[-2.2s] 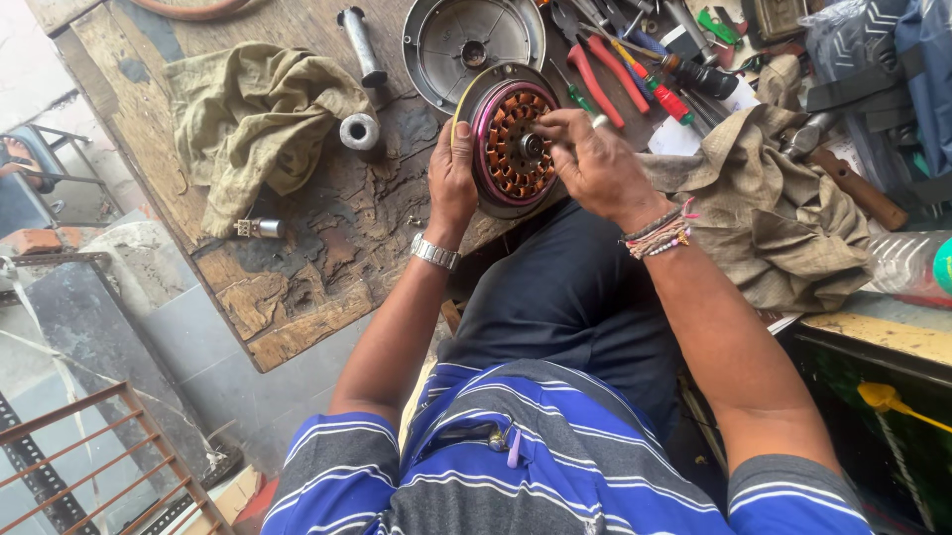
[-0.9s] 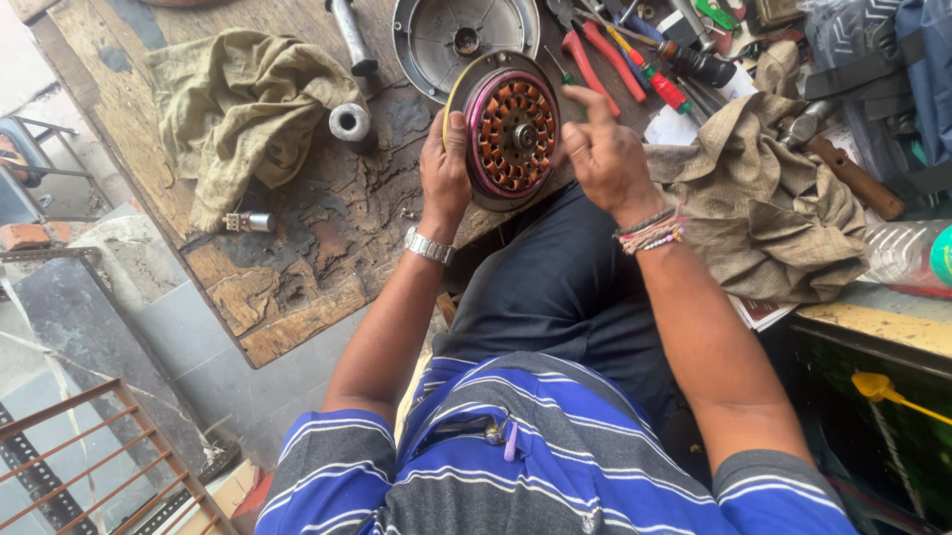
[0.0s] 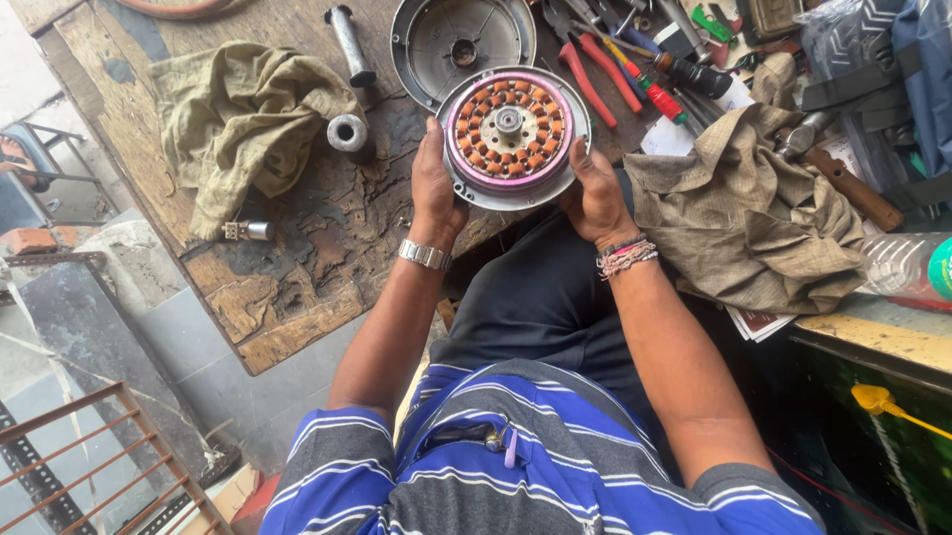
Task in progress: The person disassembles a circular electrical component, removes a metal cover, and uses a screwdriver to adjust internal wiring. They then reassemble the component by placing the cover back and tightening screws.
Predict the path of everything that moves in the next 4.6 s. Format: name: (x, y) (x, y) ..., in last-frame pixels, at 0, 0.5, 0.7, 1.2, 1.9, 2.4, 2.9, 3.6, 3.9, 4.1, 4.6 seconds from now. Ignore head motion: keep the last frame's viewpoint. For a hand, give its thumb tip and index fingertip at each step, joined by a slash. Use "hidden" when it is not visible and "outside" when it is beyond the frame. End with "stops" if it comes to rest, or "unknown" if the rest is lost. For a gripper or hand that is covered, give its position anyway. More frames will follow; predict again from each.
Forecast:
round motor assembly with copper coils: (512, 137) (517, 236) (533, 264) (533, 256) (523, 222) (533, 211) (570, 217) (582, 248) (579, 250) (573, 258) (563, 265)
left hand: (431, 122)/(459, 122) (455, 192)/(463, 184) (469, 212)/(471, 203) (485, 223)/(474, 198) (478, 200)/(464, 175) (474, 190)/(470, 169) (522, 229)/(494, 176) (530, 234)/(512, 182) (529, 245)/(508, 188) (534, 273)/(501, 192) (505, 248)/(502, 203)
right hand: (583, 140)/(547, 130) (596, 215)/(551, 190) (611, 239)/(563, 210) (616, 226)/(563, 197) (603, 200)/(559, 180) (632, 188)/(569, 162) (697, 186)/(598, 150) (710, 209)/(607, 167) (708, 206)/(598, 170) (701, 210)/(594, 172) (639, 208)/(582, 183)

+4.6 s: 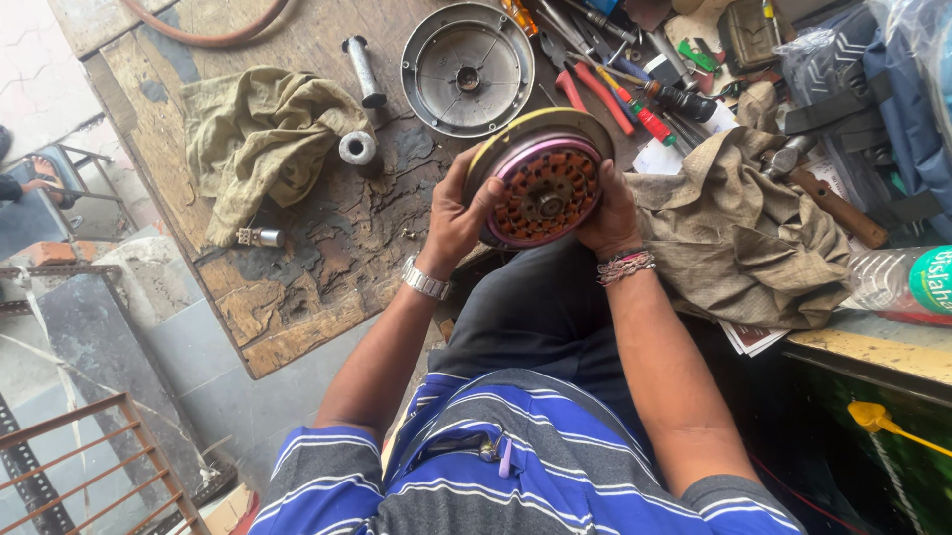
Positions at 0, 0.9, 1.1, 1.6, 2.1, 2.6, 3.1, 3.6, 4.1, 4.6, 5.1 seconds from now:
round motor assembly with copper coils: (540, 178) (453, 190) (430, 172) (422, 139) (456, 175) (408, 201) stops
left hand: (496, 186)/(494, 154) (421, 179)/(413, 168) (398, 160)/(388, 154) (392, 122)/(383, 124) (427, 155)/(413, 141) (399, 132)/(385, 123) (447, 32)/(439, 24) (442, 17)/(439, 24) (451, 10)/(445, 13) outside (424, 14)/(422, 7)
right hand: (611, 159)/(565, 145) (565, 148)/(541, 135) (530, 131)/(528, 112) (539, 180)/(512, 139) (701, 271)/(703, 243) (496, 120)/(494, 92) (472, 117)/(466, 87) (468, 105)/(466, 83) stops

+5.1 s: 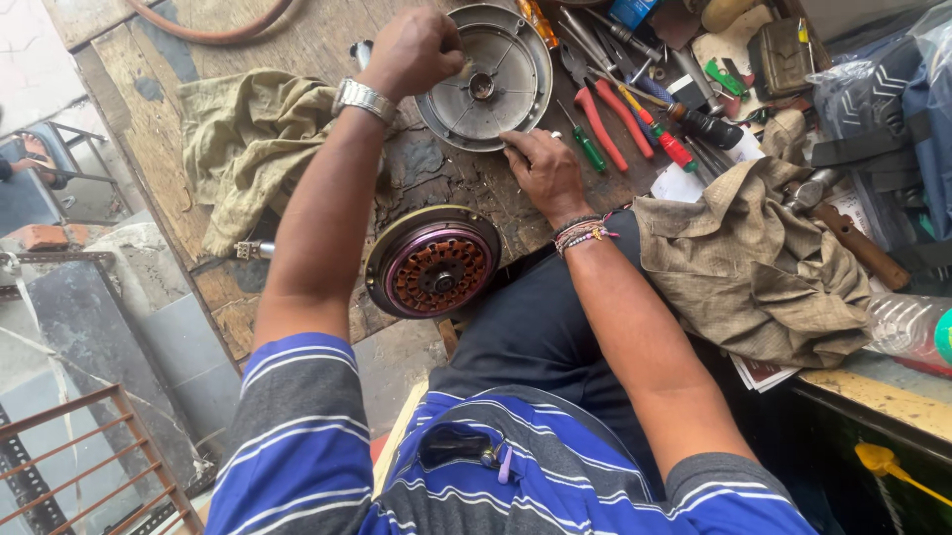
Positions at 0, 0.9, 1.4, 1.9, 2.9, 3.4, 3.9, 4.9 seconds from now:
round silver metal cover: (482, 79) (482, 79) (482, 79) (482, 79) (535, 136) (530, 138) (531, 147) (531, 147)
olive-green rag: (257, 144) (257, 144) (257, 144) (265, 124) (469, 139) (497, 102) (518, 74) hidden
left hand: (461, 54)/(459, 47) (438, 107)/(433, 107) (313, 41)/outside (297, 107)/(284, 131) (502, 90)/(502, 93) unknown
right hand: (505, 149)/(503, 133) (505, 150)/(504, 133) (508, 149)/(506, 128) (510, 156)/(509, 136) (549, 184)/(578, 143) (568, 169)/(597, 139) (574, 166)/(593, 144) (586, 155)/(595, 139)

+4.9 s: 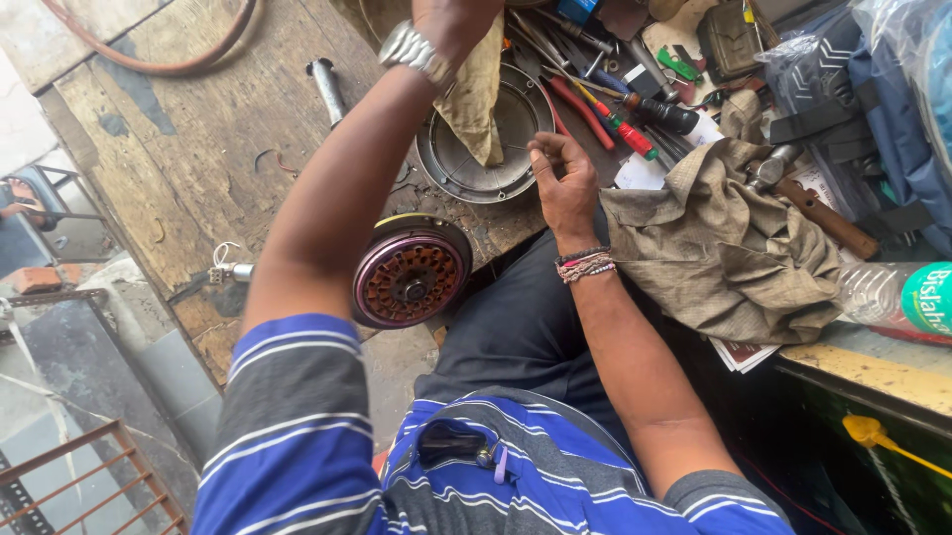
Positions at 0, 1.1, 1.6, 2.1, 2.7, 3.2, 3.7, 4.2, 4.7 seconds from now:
olive-green rag: hidden (438, 143) (260, 121) (351, 34) (457, 73) (426, 59) (431, 60) (429, 55) (432, 70)
right hand: (531, 150)/(539, 134) (382, 144)/(446, 70) (482, 49)/(478, 38) outside (480, 156)/(476, 108) (550, 52)/(571, 8) (482, 111)/(495, 103) (477, 109)/(485, 103) (495, 119)/(499, 114)

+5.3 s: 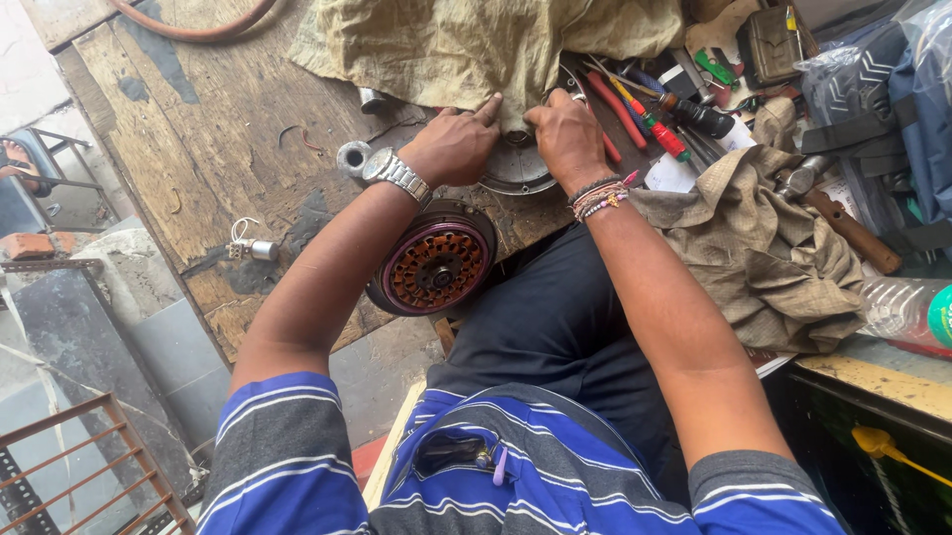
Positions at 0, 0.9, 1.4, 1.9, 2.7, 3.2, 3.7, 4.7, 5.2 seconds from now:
round motor assembly with copper coils: (431, 259) (431, 259) (431, 259) (428, 257) (427, 175) (429, 177) (430, 173) (407, 180) (409, 179)
olive-green rag: (476, 49) (474, 45) (464, 44) (448, 79) stops
hammer with wooden handle: (840, 220) (840, 220) (840, 220) (840, 220) (840, 220) (840, 220) (840, 220) (840, 220) (813, 215)
left hand: (472, 149)/(482, 134) (459, 137)/(490, 136) (469, 123)/(487, 121) (404, 233)/(407, 202) (377, 169)/(378, 167) (384, 142)/(361, 119) (382, 131)/(367, 110) (371, 144)/(351, 122) (373, 147)/(351, 123)
right hand: (539, 119)/(526, 115) (535, 125)/(528, 119) (533, 119)/(528, 107) (584, 182)/(586, 170) (588, 192)/(587, 182) (501, 210)/(498, 175) (493, 193)/(480, 151) (694, 216)/(707, 186) (809, 222)/(820, 202)

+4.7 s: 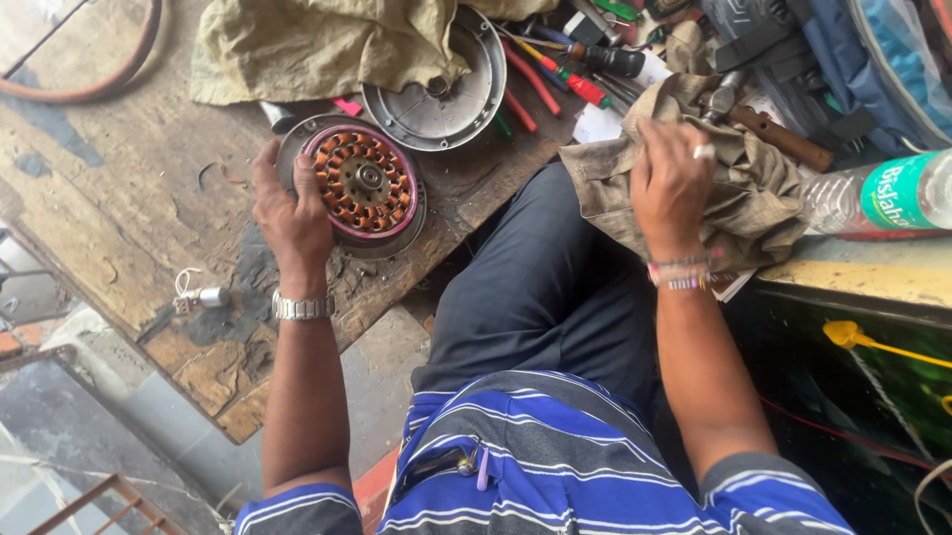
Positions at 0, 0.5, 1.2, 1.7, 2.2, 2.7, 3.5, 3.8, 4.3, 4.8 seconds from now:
round motor assembly with copper coils: (354, 184) (356, 184) (370, 182) (374, 178) (370, 179) (370, 181) (362, 185) (375, 180) stops
hammer with wooden handle: (766, 129) (751, 123) (767, 15) (457, 183) (441, 180) (441, 184) (723, 150) (726, 174) stops
left hand: (301, 158)/(277, 141) (306, 160)/(278, 142) (317, 159)/(281, 140) (320, 157)/(290, 136) (314, 159)/(282, 139) (309, 157)/(278, 134) (308, 159)/(281, 136) (317, 155)/(283, 132) (324, 154)/(296, 134) (324, 154)/(295, 134)
right hand: (636, 151)/(640, 119) (748, 130)/(754, 107) (729, 47)/(770, 17) (450, 198)/(439, 193) (434, 186)/(423, 201) (433, 187)/(424, 204) (697, 165)/(710, 138) (431, 181)/(422, 140) (435, 185)/(423, 143) (446, 164)/(439, 135)

